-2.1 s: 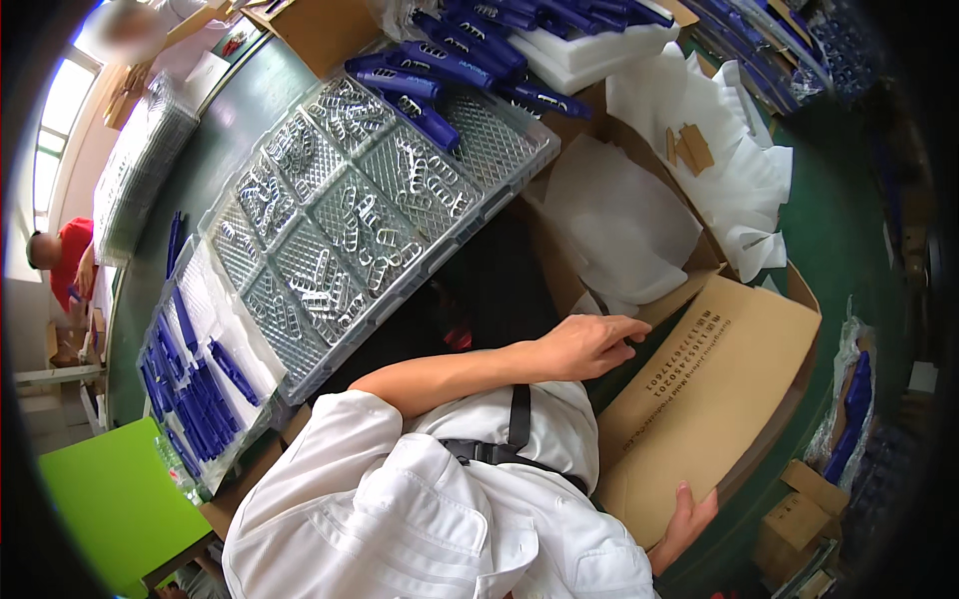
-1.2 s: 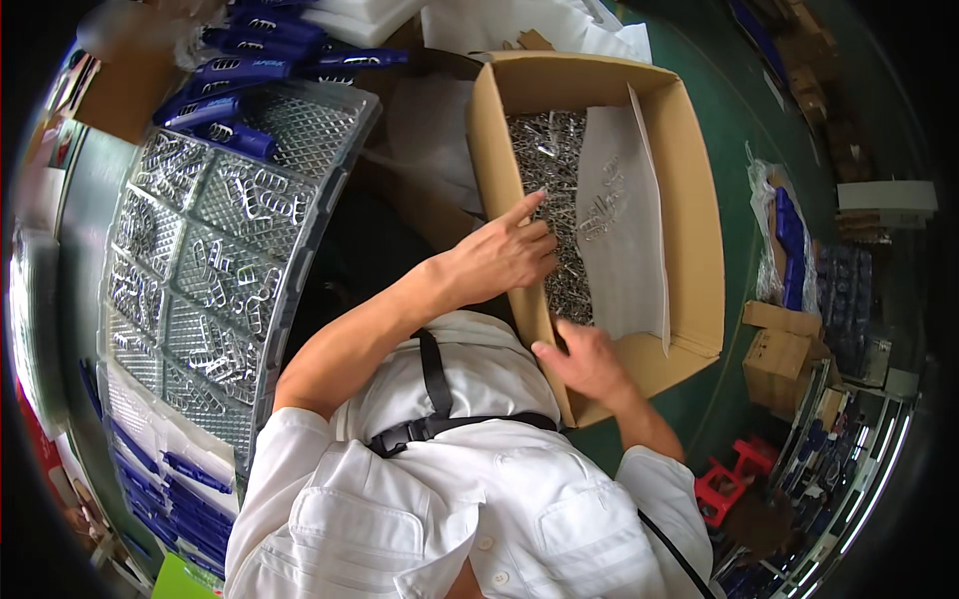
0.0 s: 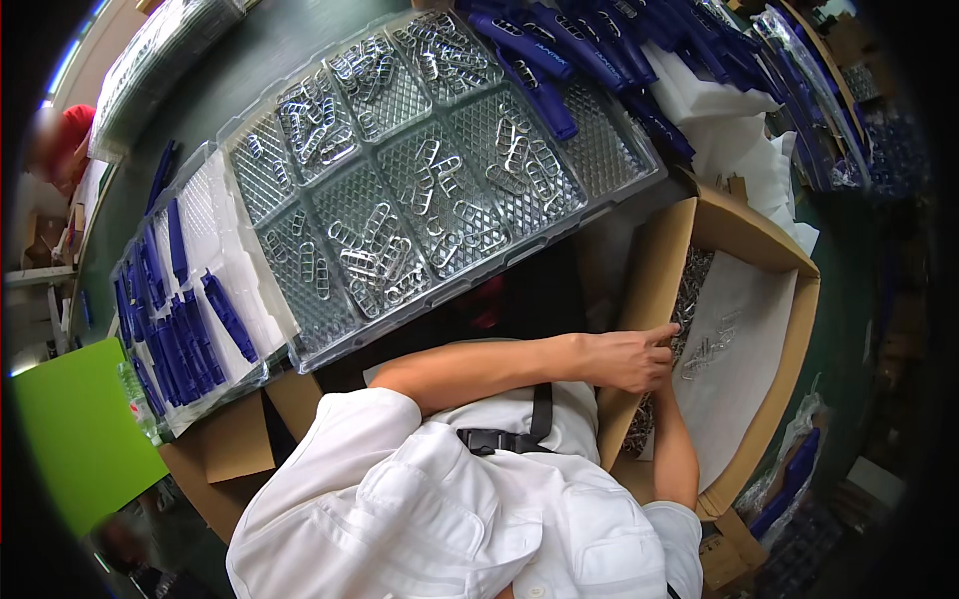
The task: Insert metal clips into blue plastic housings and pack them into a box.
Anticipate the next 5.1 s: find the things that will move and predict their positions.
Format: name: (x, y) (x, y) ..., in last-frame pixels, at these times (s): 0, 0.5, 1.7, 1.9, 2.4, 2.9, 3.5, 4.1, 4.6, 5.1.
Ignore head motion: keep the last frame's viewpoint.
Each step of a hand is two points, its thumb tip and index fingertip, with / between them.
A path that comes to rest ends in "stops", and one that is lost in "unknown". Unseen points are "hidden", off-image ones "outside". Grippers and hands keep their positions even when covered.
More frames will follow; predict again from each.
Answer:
cardboard box of metal clips: (710, 341) (711, 350) (707, 348) (698, 358) (694, 345) (697, 334) (700, 327) (696, 335) (712, 314) (711, 295)
handful of metal clips: hidden hidden hidden hidden hidden (631, 311) (642, 258) (707, 315) (583, 159) (387, 122)
left hand: (642, 376)/(644, 373) (644, 374)/(647, 370) (629, 375)/(640, 373) (620, 370)/(623, 369) (613, 372)/(614, 371) (610, 376)/(612, 374) (607, 374)/(609, 371) (609, 366)/(608, 363) (624, 363)/(630, 360) (618, 358)/(626, 353)
right hand: (642, 338)/(644, 331) (758, 328)/(759, 317) (493, 140)/(488, 94) (748, 241)/(733, 228) (632, 335)/(631, 338) (654, 288)/(634, 280) (666, 244)/(647, 230) (730, 303)/(712, 286) (612, 120)/(565, 114) (377, 139)/(393, 71)

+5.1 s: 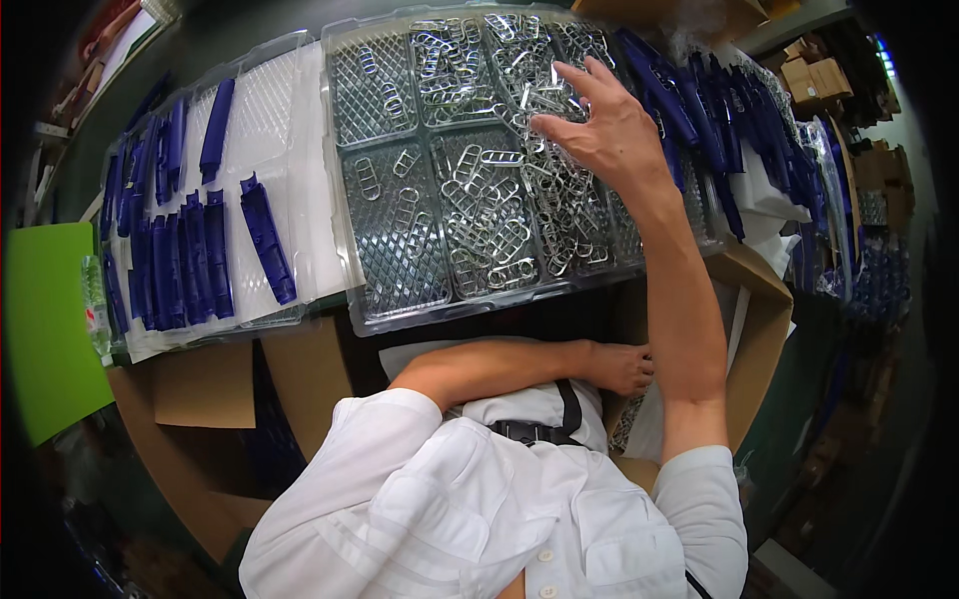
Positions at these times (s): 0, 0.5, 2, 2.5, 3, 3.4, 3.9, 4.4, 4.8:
cardboard box of metal clips: (719, 352) (695, 370) (684, 350) (689, 359) (685, 358) (680, 357) (679, 364) (690, 358) (689, 348)
handful of metal clips: hidden hidden (623, 260) (640, 319) (735, 326) (611, 121) hidden hidden hidden
left hand: (629, 385)/(635, 382) (621, 384)/(620, 381) (599, 390)/(598, 387) (606, 390)/(601, 386) (613, 386)/(611, 383) (617, 381)/(618, 380) (618, 381)/(618, 379) (608, 383)/(608, 380) (601, 383)/(601, 380)
right hand: (539, 120)/(571, 66) (724, 326)/(714, 319) (609, 259)/(627, 253) (659, 299)/(647, 291) (753, 323)/(729, 296) (594, 141)/(611, 110) (616, 130)/(625, 71) (638, 357)/(631, 366) (607, 276)/(617, 294)

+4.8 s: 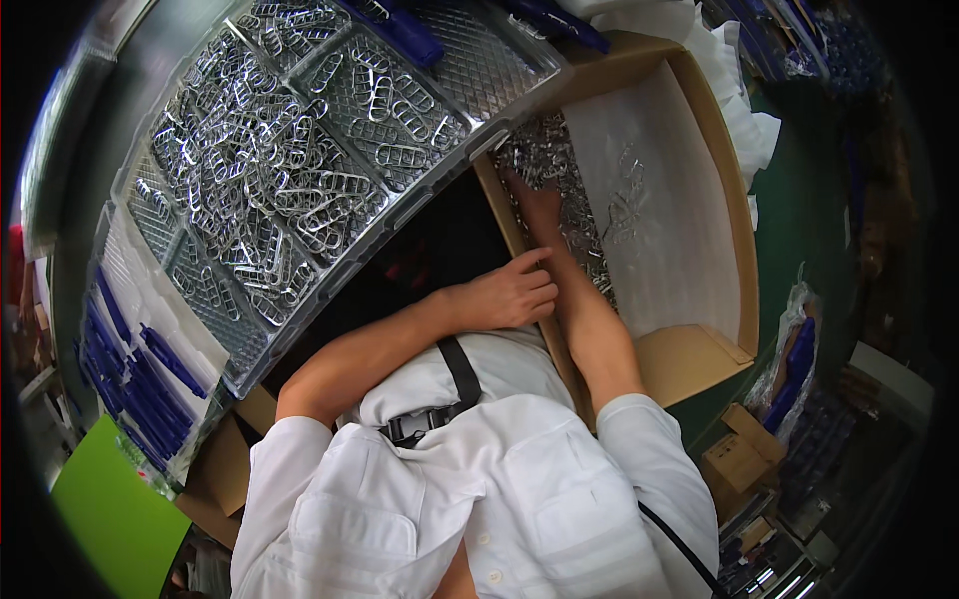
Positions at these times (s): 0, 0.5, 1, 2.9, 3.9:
cardboard box of metal clips: (626, 217) (625, 217) (616, 233) (652, 242) (627, 355)
handful of metal clips: (529, 165) (554, 189) (622, 130) hidden hidden
left hand: (532, 307)/(528, 304) (535, 301)/(531, 299) (550, 295)/(546, 293) (585, 301)/(592, 298) (407, 328)/(439, 306)
right hand: (508, 175)/(541, 184) (557, 171)/(551, 167) (639, 115)/(603, 90) (595, 359)/(606, 346) (561, 337)/(565, 340)

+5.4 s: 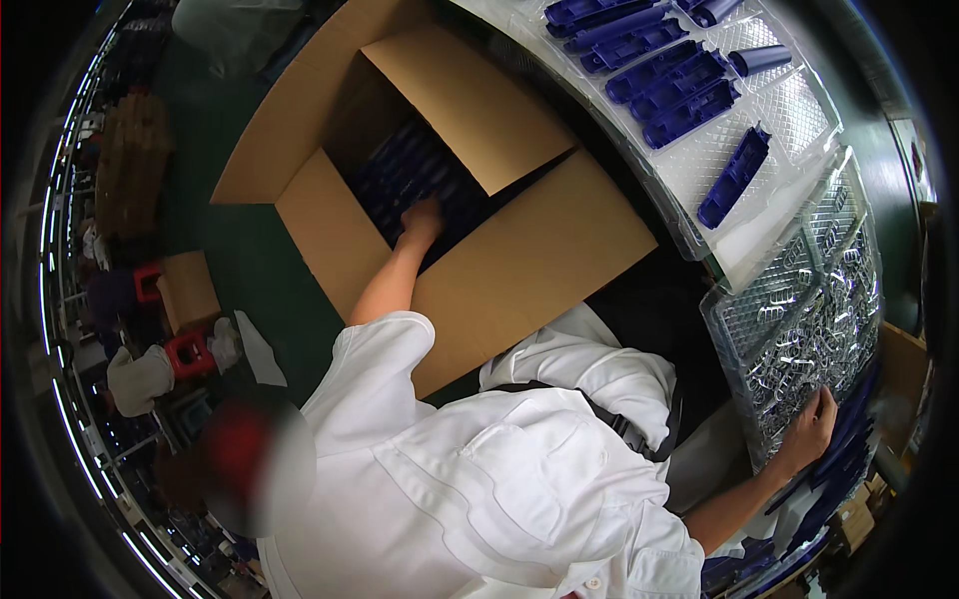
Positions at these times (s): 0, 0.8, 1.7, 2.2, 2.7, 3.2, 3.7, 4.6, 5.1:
blue plastic housing: hidden (603, 321) (706, 464) (749, 420) (757, 445) (766, 431) (762, 428) (771, 449) (778, 436)
oval metal clip: hidden (805, 448) (779, 473) (780, 474) (772, 447) (764, 433) (758, 428) (775, 461) (783, 448)
left hand: (441, 209)/(435, 205) (565, 226)/(584, 206) (709, 483)/(729, 446) (771, 396)/(761, 414) (772, 419)/(755, 433) (752, 439)/(756, 424) (754, 427)/(740, 433) (740, 448)/(787, 432) (747, 436)/(794, 419)
right hand: (819, 394)/(827, 387) (807, 450)/(827, 423) (777, 477)/(798, 468) (781, 479)/(796, 479) (778, 452)/(788, 455) (779, 435)/(791, 444) (767, 428)/(784, 429) (782, 458)/(800, 459) (789, 442)/(811, 440)

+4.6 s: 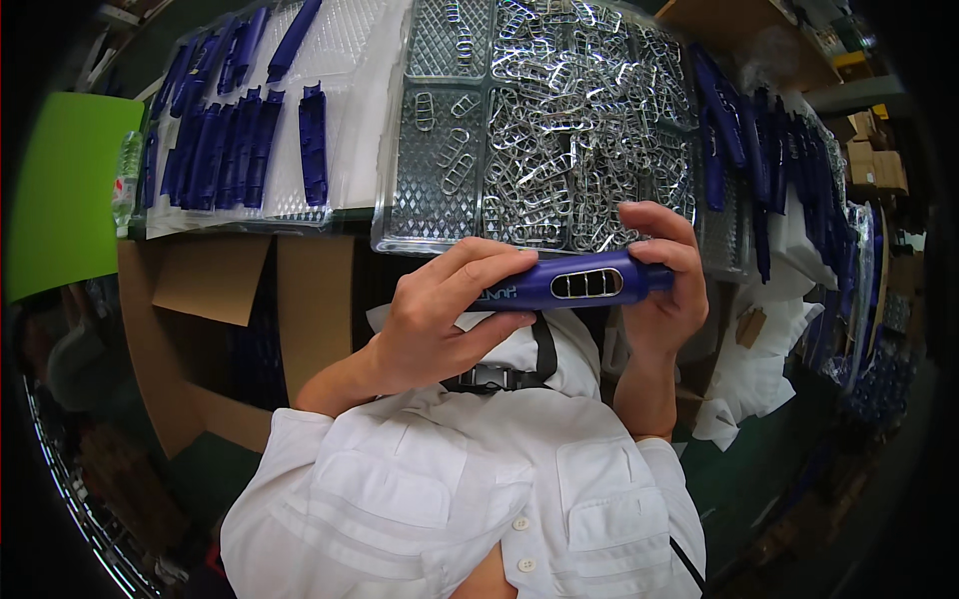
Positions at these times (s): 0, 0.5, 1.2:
blue plastic housing: (557, 282) (561, 259) hidden
oval metal clip: (586, 283) (590, 259) hidden
left hand: (525, 316)/(537, 253) (524, 296)/(538, 230) outside
right hand: (602, 269)/(633, 243) (604, 241)/(631, 208) (667, 206)/(673, 188)

